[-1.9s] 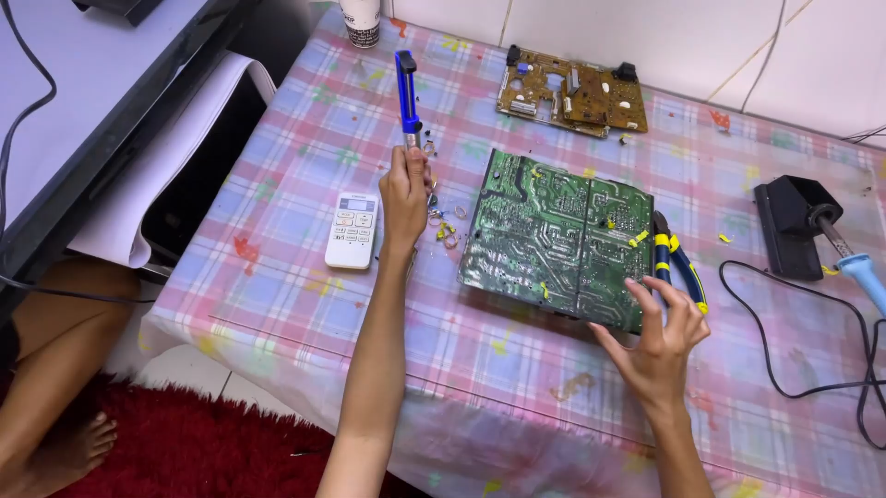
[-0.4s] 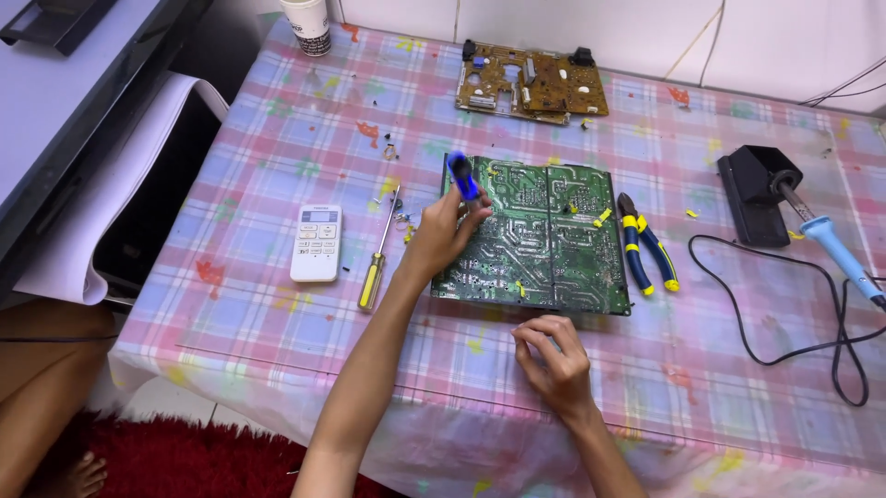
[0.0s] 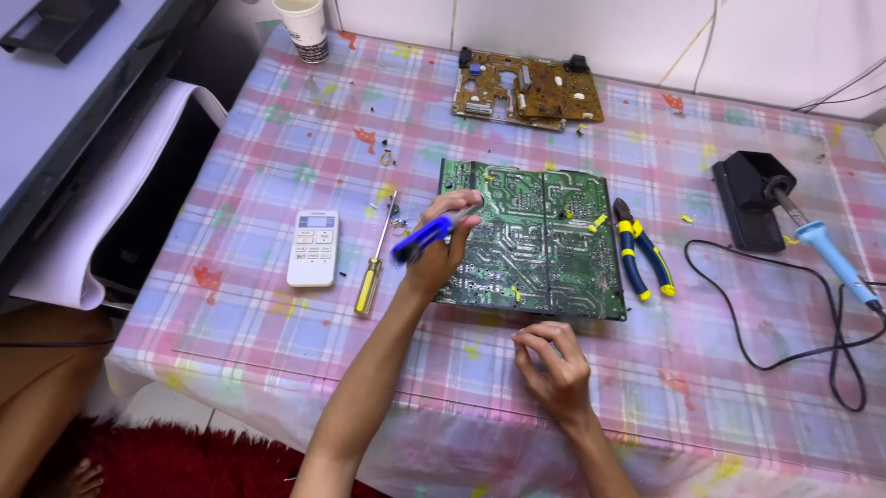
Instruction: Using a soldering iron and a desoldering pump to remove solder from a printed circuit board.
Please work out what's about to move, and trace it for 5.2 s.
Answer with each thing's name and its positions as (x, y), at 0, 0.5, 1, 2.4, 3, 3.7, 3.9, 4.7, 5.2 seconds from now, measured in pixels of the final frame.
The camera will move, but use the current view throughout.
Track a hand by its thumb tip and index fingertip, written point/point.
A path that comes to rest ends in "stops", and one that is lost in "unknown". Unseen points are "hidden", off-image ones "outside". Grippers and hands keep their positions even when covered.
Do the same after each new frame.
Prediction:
blue and silver desoldering pump: (443, 225) (479, 201) (439, 177) (494, 180) (484, 186) (402, 162) (396, 159) (369, 155) (366, 155)
left hand: (476, 221)/(465, 201) (495, 221)/(492, 203) (427, 182)/(455, 170) (492, 221)/(493, 228) (480, 217)/(490, 239) (410, 186)/(433, 189) (404, 183)/(428, 185) (383, 184)/(412, 178) (380, 183)/(408, 177)
right hand: (519, 341)/(517, 340) (517, 338)/(516, 337) (523, 337)/(522, 336) (505, 152)/(477, 133) (494, 166)/(478, 127) (478, 275)/(471, 271) (472, 273)/(477, 275) (438, 225)/(436, 218) (442, 225)/(442, 227)

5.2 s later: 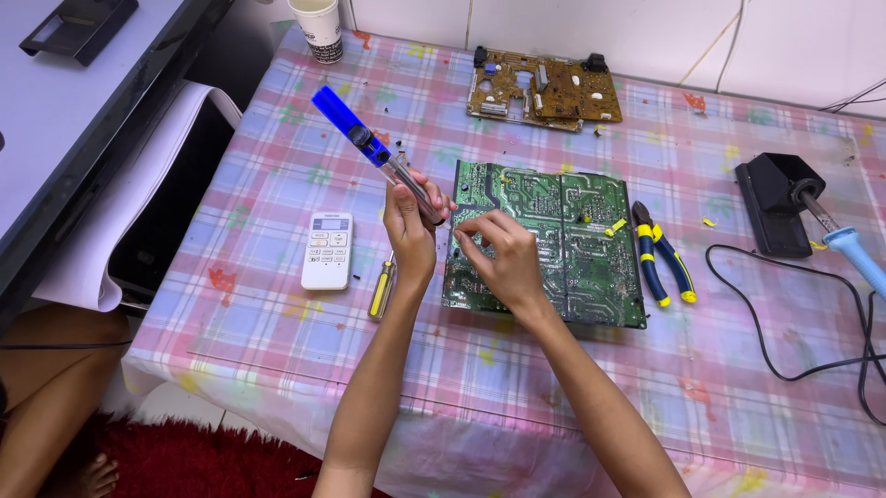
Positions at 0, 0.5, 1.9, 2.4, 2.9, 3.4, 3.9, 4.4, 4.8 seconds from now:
blue and silver desoldering pump: (383, 160) (407, 166) (453, 197) (449, 192) (445, 194) (471, 203) (468, 202) (450, 192) (461, 201)
light blue soldering iron: (842, 239) (842, 239) (861, 253) (666, 225) (652, 259) (640, 260) (631, 269) (627, 284) (616, 300)
left hand: (397, 188)/(426, 182) (404, 180)/(428, 171) (473, 202)/(475, 191) (468, 196)/(445, 172) (464, 193)/(445, 184) (490, 207)/(464, 180) (486, 206)/(460, 184) (463, 194)/(450, 181) (473, 202)/(463, 188)
right hand: (459, 231)/(459, 233) (571, 249)/(572, 248) outside (683, 224)/(691, 222) (681, 247)/(678, 252) (668, 247)/(664, 249) (657, 259)/(659, 263) (656, 276)/(659, 282) (650, 298)/(655, 302)

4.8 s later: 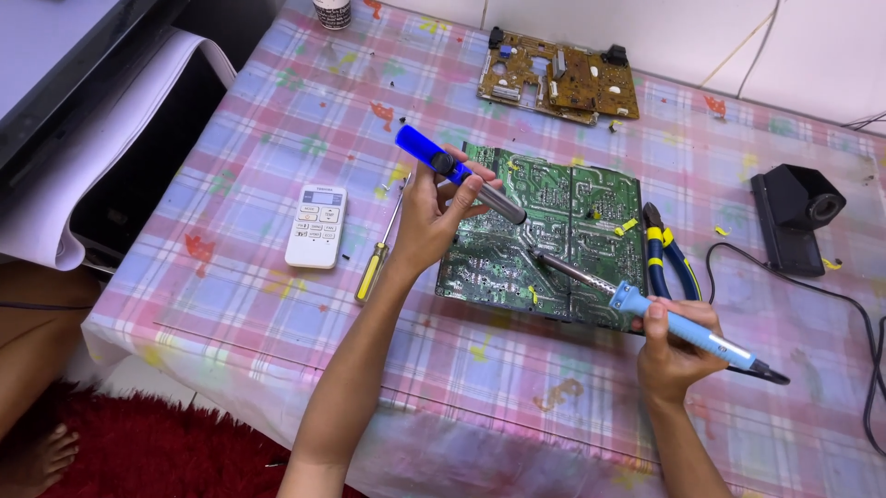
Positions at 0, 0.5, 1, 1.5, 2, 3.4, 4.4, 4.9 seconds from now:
blue and silver desoldering pump: (464, 177) (468, 181) (469, 186) (476, 195) (472, 192) (473, 192) (468, 186) (466, 185)
light blue soldering iron: (629, 299) (618, 312) (615, 317) (611, 319) (602, 321) (601, 315) (595, 316) (605, 315)
left hand: (477, 179)/(467, 164) (478, 189)/(472, 166) (475, 195)/(465, 171) (481, 205)/(475, 176) (479, 201)/(473, 172) (484, 201)/(472, 174) (477, 197)/(461, 169) (476, 196)/(460, 169)
right hand: (659, 303)/(663, 307) (645, 319)/(654, 323) (637, 327)/(647, 330) (629, 325)/(641, 337) (615, 327)/(628, 341) (619, 328)/(630, 327) (600, 333)/(619, 330) (614, 331)/(630, 328)

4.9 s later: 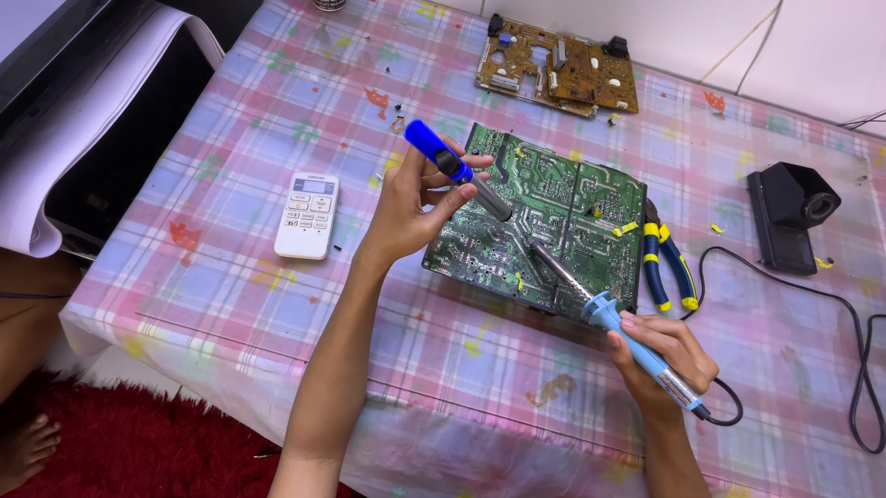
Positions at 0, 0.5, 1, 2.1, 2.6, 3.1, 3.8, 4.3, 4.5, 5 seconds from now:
blue and silver desoldering pump: (465, 176) (467, 177) (469, 178) (484, 195) (486, 199) (485, 199) (484, 198) (484, 197) (486, 199) (490, 203)
light blue soldering iron: (602, 311) (600, 310) (600, 310) (619, 295) stops
left hand: (475, 188)/(458, 159) (477, 190)/(463, 161) (478, 190)/(464, 160) (490, 208)/(486, 178) (492, 213)/(489, 183) (493, 212)/(489, 183) (492, 212)/(489, 181) (492, 211)/(488, 181) (494, 213)/(490, 181) (498, 217)/(495, 186)
right hand: (611, 328)/(627, 325) (613, 328)/(623, 326) (616, 327)/(627, 326) (643, 293)/(642, 304) (643, 297)/(643, 306) (643, 293)/(641, 306) (646, 299)/(642, 311) (647, 301)/(643, 313) (643, 302)/(642, 313) (650, 297)/(646, 314)

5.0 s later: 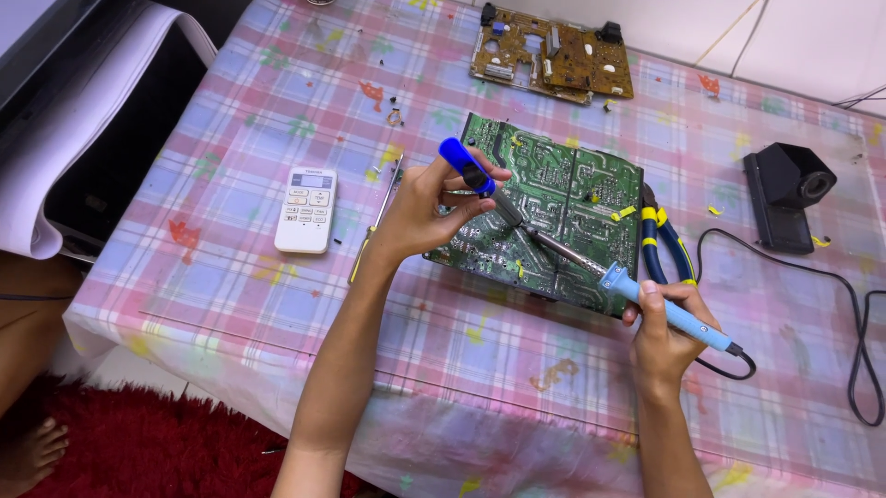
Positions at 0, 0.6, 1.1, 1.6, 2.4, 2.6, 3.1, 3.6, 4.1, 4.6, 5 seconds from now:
blue and silver desoldering pump: (487, 190) (549, 178) (449, 153) (434, 146) (367, 140) (368, 147) (404, 168) (421, 170) (420, 163) (411, 160) (396, 152)
light blue soldering iron: (617, 279) (640, 283) (622, 279) (615, 280) (605, 289) (644, 260) (621, 189) (636, 193) (648, 194) stops
left hand: (496, 203)/(491, 172) (553, 192)/(564, 161) (465, 157)/(440, 137) (448, 147)/(422, 130) (378, 128)/(359, 119) (379, 139)/(378, 131) (382, 170)/(420, 183) (435, 168)/(430, 204) (422, 156)/(388, 154) (410, 151)/(376, 153) (405, 152)/(375, 154)
right hand: (649, 278)/(645, 295) (675, 284)/(672, 296) (645, 284)/(648, 288) (638, 285)/(642, 289) (619, 293)/(630, 302) (674, 273)/(680, 273) (641, 193)/(653, 190) (654, 201)/(667, 197) (669, 201)/(678, 198) stops

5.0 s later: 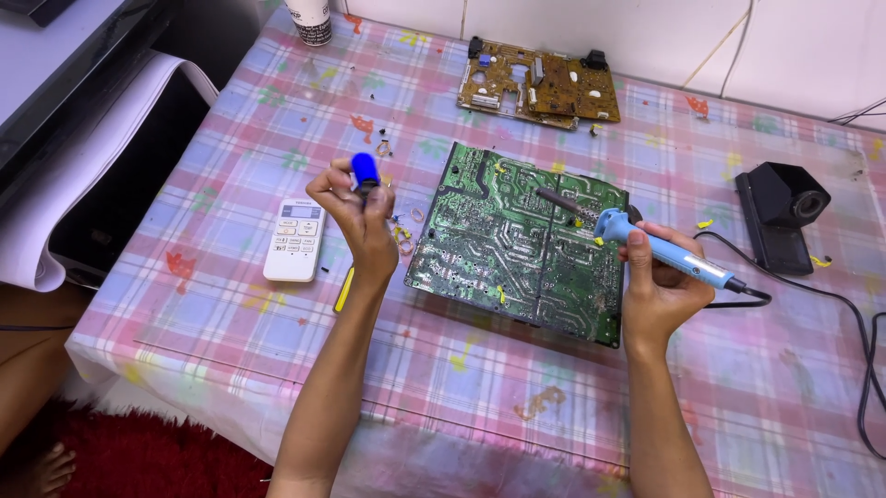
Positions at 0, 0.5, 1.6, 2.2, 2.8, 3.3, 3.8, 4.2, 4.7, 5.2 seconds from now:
blue and silver desoldering pump: (367, 187) (415, 195) (430, 195) stops
light blue soldering iron: (615, 227) (604, 247) (582, 225) (557, 206) (557, 198) (555, 196) (558, 193) (551, 192) stops
left hand: (376, 187)/(347, 189) (429, 186)/(402, 170) (447, 191)/(428, 173) stops
right hand: (637, 230)/(648, 227) (636, 234)/(639, 243) (603, 204)/(611, 218) (565, 194)/(572, 190) (568, 190)/(569, 186) (560, 190)/(569, 182) (566, 179)/(577, 177) (557, 181)/(567, 171) (550, 183)/(558, 173) (548, 177)/(563, 168)

